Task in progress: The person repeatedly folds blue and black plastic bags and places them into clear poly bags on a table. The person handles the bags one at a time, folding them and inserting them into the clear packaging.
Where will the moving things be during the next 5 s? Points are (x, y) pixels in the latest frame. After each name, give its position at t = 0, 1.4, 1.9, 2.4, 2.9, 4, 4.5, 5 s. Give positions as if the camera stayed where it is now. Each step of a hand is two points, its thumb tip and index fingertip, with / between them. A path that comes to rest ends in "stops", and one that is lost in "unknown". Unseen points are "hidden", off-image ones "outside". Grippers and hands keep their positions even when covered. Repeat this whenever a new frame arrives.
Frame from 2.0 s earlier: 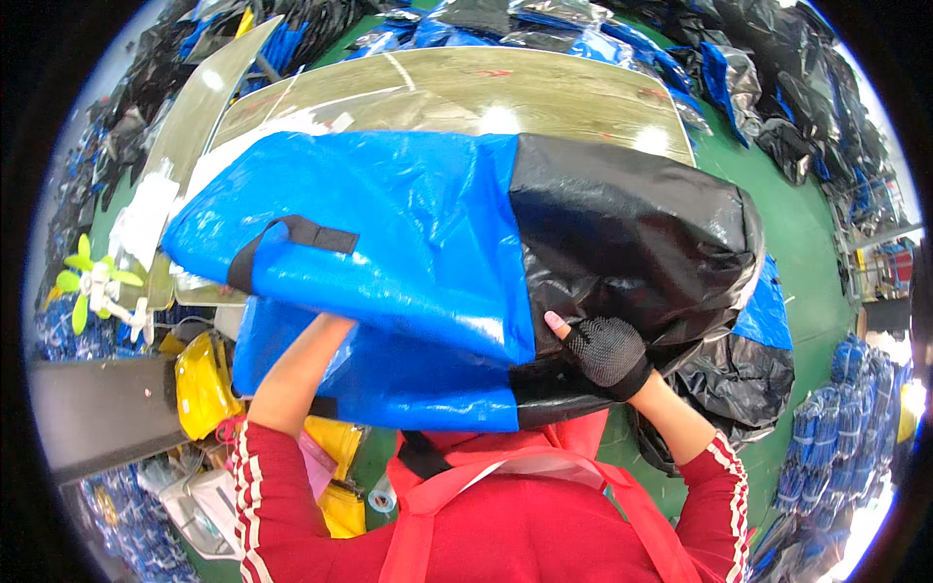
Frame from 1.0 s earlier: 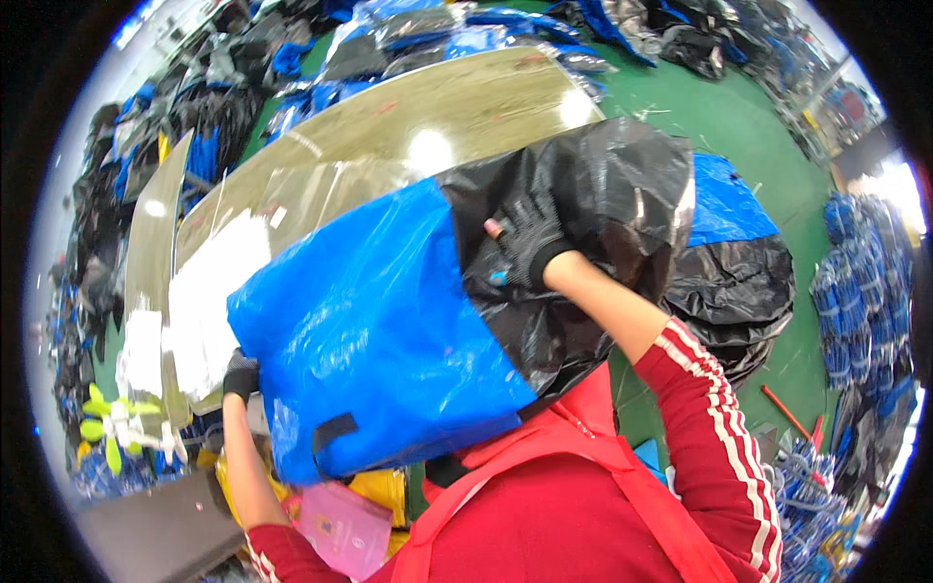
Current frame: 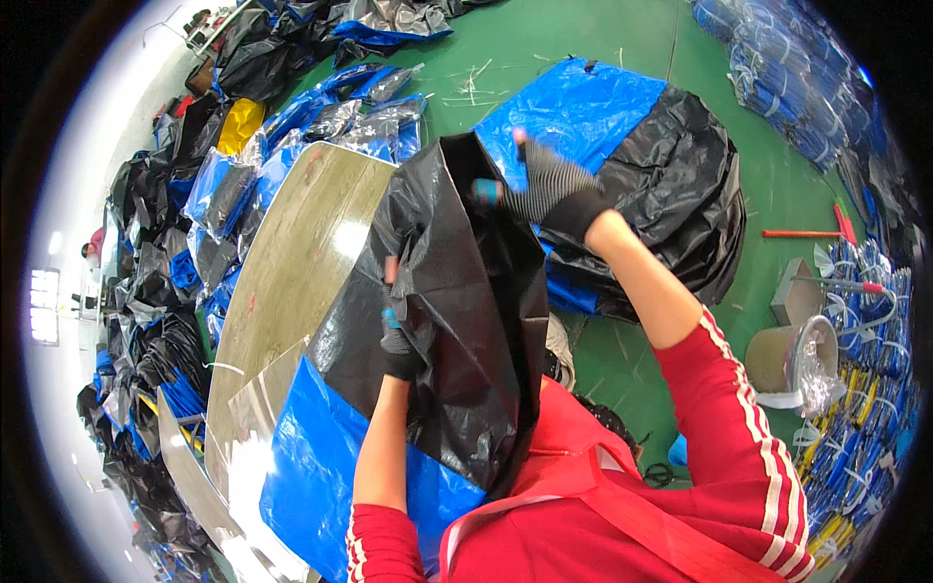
blue and black plastic bag: (408, 379) (412, 411) (405, 391) (390, 397) (396, 386) (407, 353) (347, 430) (356, 437)
left hand: (420, 307)/(418, 280) (480, 362)/(476, 318) (402, 401)/(399, 367) (342, 565)/(327, 559) (325, 485)/(291, 483) (478, 315)/(424, 273) (386, 421)/(363, 384) (381, 409)/(362, 379)
right hand: (479, 167)/(497, 149) (519, 350)/(517, 342) (418, 284)/(419, 270) (420, 242)/(421, 224) (422, 259)/(433, 237) (499, 211)/(499, 193) (420, 429)/(376, 407) (360, 424)/(334, 386)

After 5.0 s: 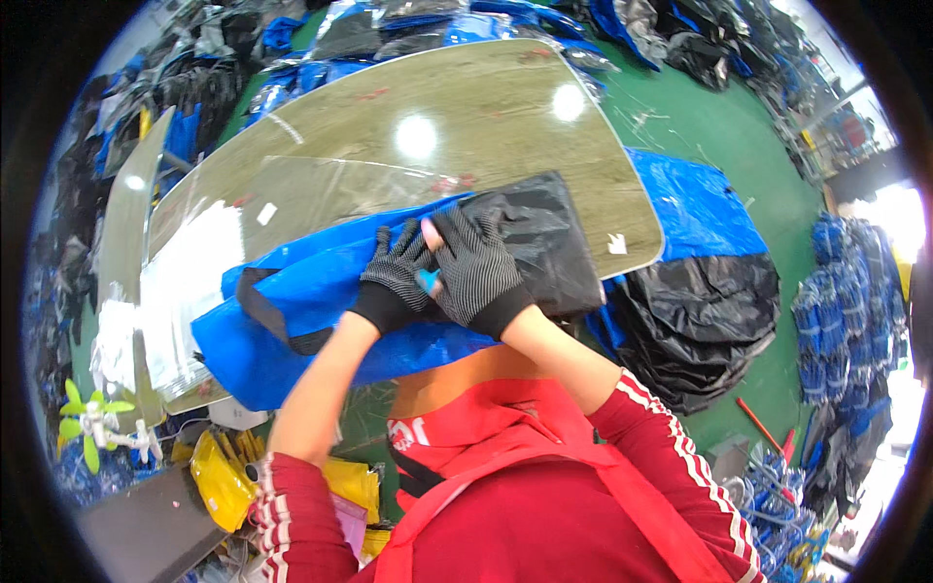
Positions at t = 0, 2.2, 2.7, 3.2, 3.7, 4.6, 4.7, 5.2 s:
blue and black plastic bag: (401, 291) (489, 242) (492, 294) (546, 278) (533, 286) (421, 373) (424, 372) (435, 362)
clear poly bag: (343, 192) (343, 192) (343, 192) (343, 192) (337, 242) (360, 237) (373, 214) (392, 207)
left hand: (445, 284)/(447, 244) (541, 219)/(538, 205) (505, 224)/(515, 197) (498, 320)/(475, 294) (382, 267)/(373, 262) (368, 324)/(367, 306) (368, 324)/(367, 303) (337, 304)/(321, 296)
right hand: (431, 282)/(441, 226) (523, 336)/(533, 278) (566, 312)/(559, 290) (607, 316)/(600, 300) (606, 292)/(593, 276) (455, 254)/(456, 268) (467, 251)/(464, 265) (482, 270)/(513, 263)

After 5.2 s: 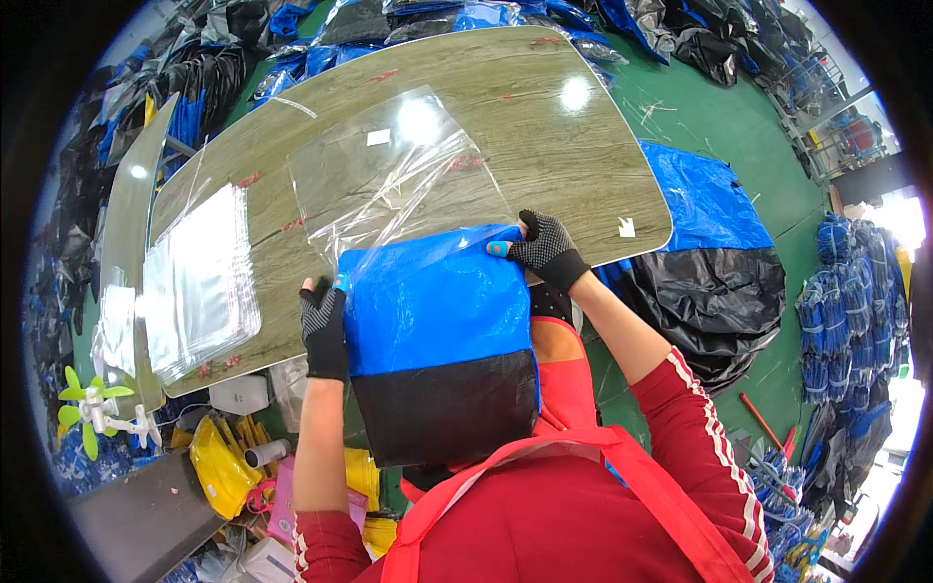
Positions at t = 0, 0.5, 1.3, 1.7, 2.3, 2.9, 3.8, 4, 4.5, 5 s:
blue and black plastic bag: (440, 343) (445, 352) (488, 360) (496, 356) (490, 364) (491, 362) (473, 372) (484, 361) (422, 265) (470, 238)
clear poly bag: (401, 182) (425, 194) (497, 243) (500, 248) (494, 298) (496, 314) (491, 348) (493, 327) (461, 283) (611, 337)
left hand: (342, 282)/(326, 275) (360, 289)/(340, 267) (428, 390)/(418, 360) (394, 332)/(393, 318) (435, 393)/(422, 351) (423, 377)/(420, 345) (385, 386)/(383, 342) (444, 425)/(425, 391) (412, 366)/(435, 346) (403, 300)/(347, 215)
right hand: (490, 250)/(522, 244) (524, 274)/(532, 282) (558, 336)/(559, 340) (556, 315)/(546, 301) (551, 368)/(546, 344) (561, 395)/(550, 373) (536, 424)/(526, 384) (561, 384)/(547, 357) (525, 393)/(534, 277) (576, 288)/(634, 178)

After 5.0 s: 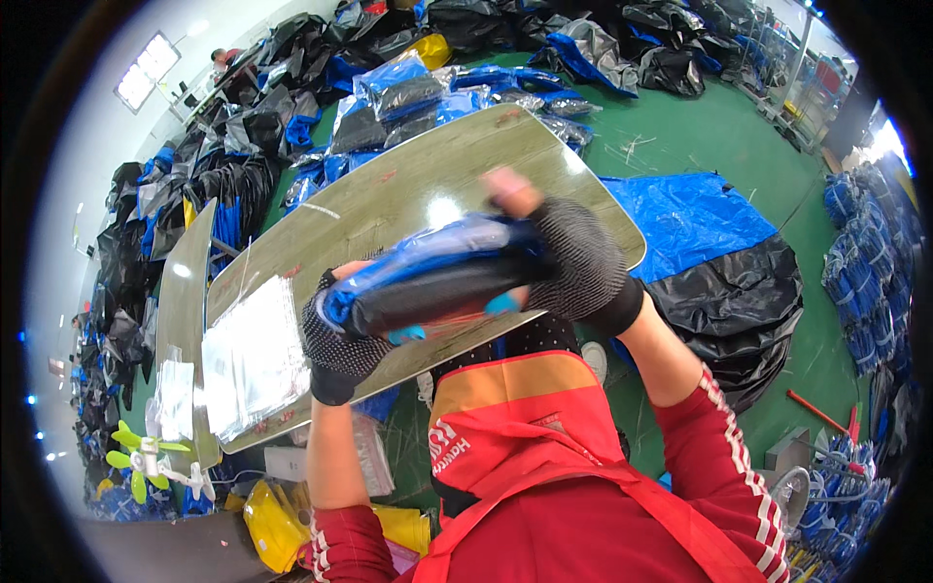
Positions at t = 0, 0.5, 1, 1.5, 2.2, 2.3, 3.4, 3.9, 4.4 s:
blue and black plastic bag: (434, 277) (429, 256) (405, 200) (504, 372) (514, 376) (513, 377) (490, 387) (458, 405) (386, 86)
clear poly bag: (434, 270) (428, 245) (394, 175) (495, 349) (505, 353) (504, 354) (486, 379) (458, 395) (383, 87)
blue and black plastic bag: (707, 270) (707, 270) (707, 270) (707, 270) (707, 270) (707, 270) (707, 270) (707, 270) (710, 204)
left hand: (404, 331)/(360, 278) (303, 276)/(327, 256) (232, 227)/(249, 209) (364, 264)/(383, 263) (379, 278)/(393, 272) (378, 277)/(393, 272) (371, 361)/(383, 349) (383, 395)/(377, 390) (377, 227)/(384, 208)
right hand: (517, 297)/(517, 204) (515, 200)/(511, 187) (488, 96)/(481, 86) (503, 208)/(510, 202) (394, 242)/(395, 232) (393, 255)/(393, 246) (569, 299)/(544, 285) (639, 295)/(654, 281) (705, 161)/(699, 155)

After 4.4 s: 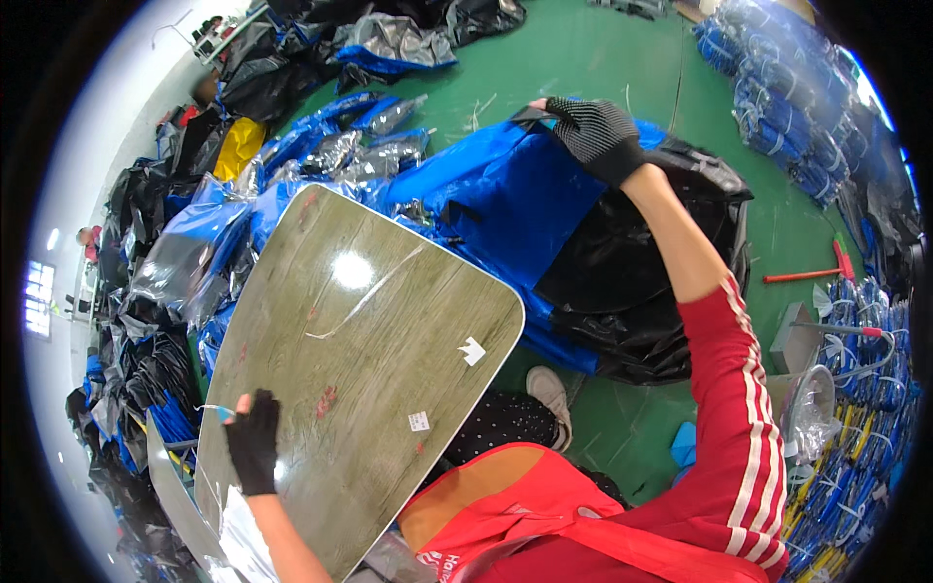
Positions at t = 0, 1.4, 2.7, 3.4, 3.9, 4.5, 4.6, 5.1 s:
blue and black plastic bag: (189, 255) (216, 231) stops
clear poly bag: (187, 259) (217, 231) stops
blue and black plastic bag: (576, 226) (372, 478) (392, 465) (320, 482) (339, 478) (346, 467) stops
left hand: (263, 422)/(256, 399) (250, 550)/(245, 548) (418, 393)/(392, 356) (371, 479)/(332, 449) (335, 469)/(306, 448) (385, 537)/(368, 523) (418, 567)/(407, 547) (396, 509)/(369, 477)
right hand: (546, 136)/(536, 129) (490, 242)/(498, 233) (560, 283)/(547, 257) (210, 236)/(213, 216) (471, 443)/(425, 441) (501, 405)/(466, 413) (496, 418)/(466, 420) (379, 412)/(345, 376)

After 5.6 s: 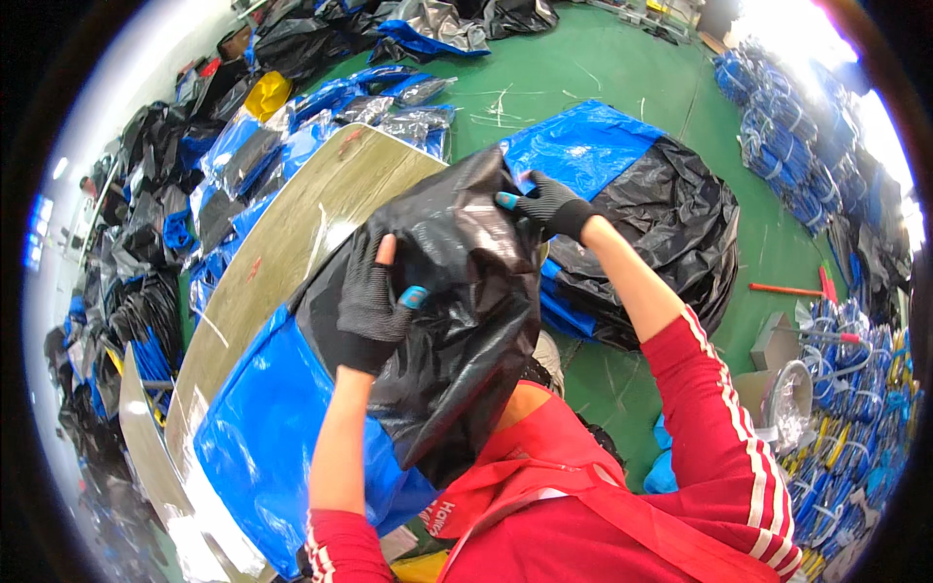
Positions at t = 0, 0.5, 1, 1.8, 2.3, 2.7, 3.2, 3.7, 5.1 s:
blue and black plastic bag: (364, 357) (386, 345) (398, 344) (391, 374) (380, 397) (371, 395) (374, 379) (376, 367) (339, 398)
left hand: (419, 297)/(394, 251) (460, 302)/(419, 238) (486, 295)/(480, 252) (465, 328)/(455, 289) (343, 473)/(331, 448) (296, 559)/(291, 555) (270, 494)/(241, 495) (348, 390)/(319, 364) (331, 401)/(296, 375)
right hand: (498, 194)/(521, 175) (494, 185)/(496, 161) (493, 183)/(511, 137) (429, 279)/(446, 245) (430, 245)/(449, 230) (431, 238)/(462, 216) (432, 240)/(442, 215) (432, 316)/(407, 284) (383, 406)/(340, 380)

